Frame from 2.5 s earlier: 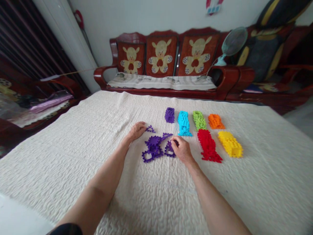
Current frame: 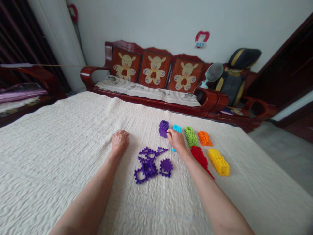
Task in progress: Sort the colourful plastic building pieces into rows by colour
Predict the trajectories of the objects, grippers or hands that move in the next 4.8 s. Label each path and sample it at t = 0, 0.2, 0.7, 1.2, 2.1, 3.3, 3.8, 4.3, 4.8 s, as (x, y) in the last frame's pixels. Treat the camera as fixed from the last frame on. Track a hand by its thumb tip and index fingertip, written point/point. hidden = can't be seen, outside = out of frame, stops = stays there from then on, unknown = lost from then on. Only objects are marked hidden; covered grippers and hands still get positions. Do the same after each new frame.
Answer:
solid purple square tile: (166, 165) (166, 165) (166, 165) (167, 164) (174, 158) (167, 166) stops
right hand: (168, 134)/(166, 132) (168, 134)/(165, 133) (171, 131)/(169, 128) (168, 163)/(167, 153) (174, 162)/(170, 157) (170, 172)/(167, 160) (164, 169)/(166, 159) (165, 167)/(165, 156) (168, 165)/(169, 163)

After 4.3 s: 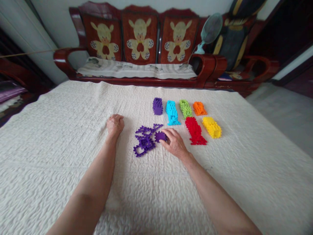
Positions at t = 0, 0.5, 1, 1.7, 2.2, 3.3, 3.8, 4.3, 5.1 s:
solid purple square tile: (161, 136) (162, 137) (172, 135) (163, 147) stops
purple square frame with rounded hole: (160, 140) (160, 140) (160, 140) (162, 137) (161, 133) (162, 136) (159, 112) (158, 110) (157, 113)
right hand: (161, 140)/(160, 130) (164, 138)/(164, 136) (171, 134)/(169, 132) (166, 135)/(165, 135) (165, 132)/(166, 131) (164, 133)/(162, 135) (163, 111)/(161, 111) (160, 110)/(160, 108) (170, 135)/(166, 135)

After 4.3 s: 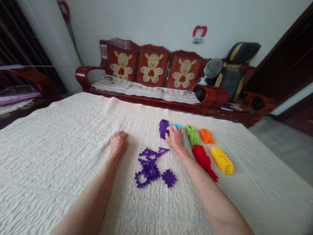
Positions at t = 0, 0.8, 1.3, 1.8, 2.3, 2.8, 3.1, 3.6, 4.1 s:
solid purple square tile: (169, 178) (169, 178) (168, 177) (173, 174) (173, 182) (173, 178) (171, 150) (166, 134) (164, 135)
left hand: (125, 137)/(129, 136) (124, 141)/(128, 139) (119, 150)/(121, 146) (119, 150)/(121, 147) (119, 150)/(121, 147) (120, 149)/(121, 146) (119, 146)/(120, 145) stops
right hand: (167, 133)/(167, 131) (177, 164)/(172, 163) (168, 182)/(166, 172) (175, 174)/(176, 170) (179, 191)/(178, 190) (174, 180)/(175, 176) (175, 151)/(174, 149) (169, 135)/(166, 134) (169, 138)/(166, 133)

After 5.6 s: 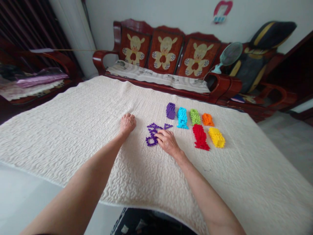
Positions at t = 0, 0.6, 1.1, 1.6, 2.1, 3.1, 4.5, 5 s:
purple open square frame: (157, 136) (171, 134) (173, 134) (175, 117) (172, 116) stops
purple square window piece: hidden (159, 139) (159, 139) (159, 139) (159, 139) (159, 139) (159, 137) (166, 136)
right hand: (159, 138)/(155, 136) (173, 139)/(172, 131) (175, 135)/(173, 131) (177, 118)/(175, 117) (175, 116)/(172, 115) (169, 130)/(169, 123) (162, 141)/(159, 137) (169, 138)/(165, 132)

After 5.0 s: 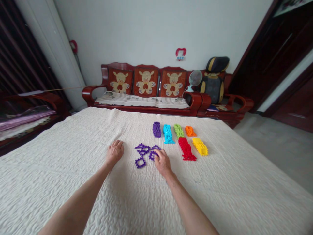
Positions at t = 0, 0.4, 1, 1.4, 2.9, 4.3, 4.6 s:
purple square window piece: (154, 155) (155, 155) (155, 146) (157, 133) stops
purple square frame with arched hole: (140, 163) (140, 163) (140, 163) (140, 163) (140, 162) (154, 157) (155, 160)
right hand: (156, 156)/(152, 151) (158, 155)/(157, 150) (158, 145)/(156, 145) (159, 134)/(156, 134) (141, 163)/(138, 160) (158, 158)/(155, 159) (160, 163)/(155, 162)

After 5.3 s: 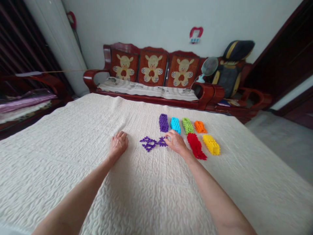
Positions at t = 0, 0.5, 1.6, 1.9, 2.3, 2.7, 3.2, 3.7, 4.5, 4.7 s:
purple square frame with arched hole: (164, 140) (165, 129) (164, 130) (164, 130) (164, 130) (164, 130) hidden hidden hidden hidden
purple hollow square piece: (149, 146) (149, 146) (153, 147) (159, 151) (158, 150) (160, 149) (165, 129) stops
right hand: (166, 139)/(164, 139) (166, 128)/(166, 126) (160, 148)/(154, 146) (162, 146)/(155, 146) (160, 148)/(161, 149) (162, 146)/(162, 148) (167, 128)/(167, 128) (157, 139)/(155, 140) (153, 147)/(150, 142) (152, 147)/(152, 146)

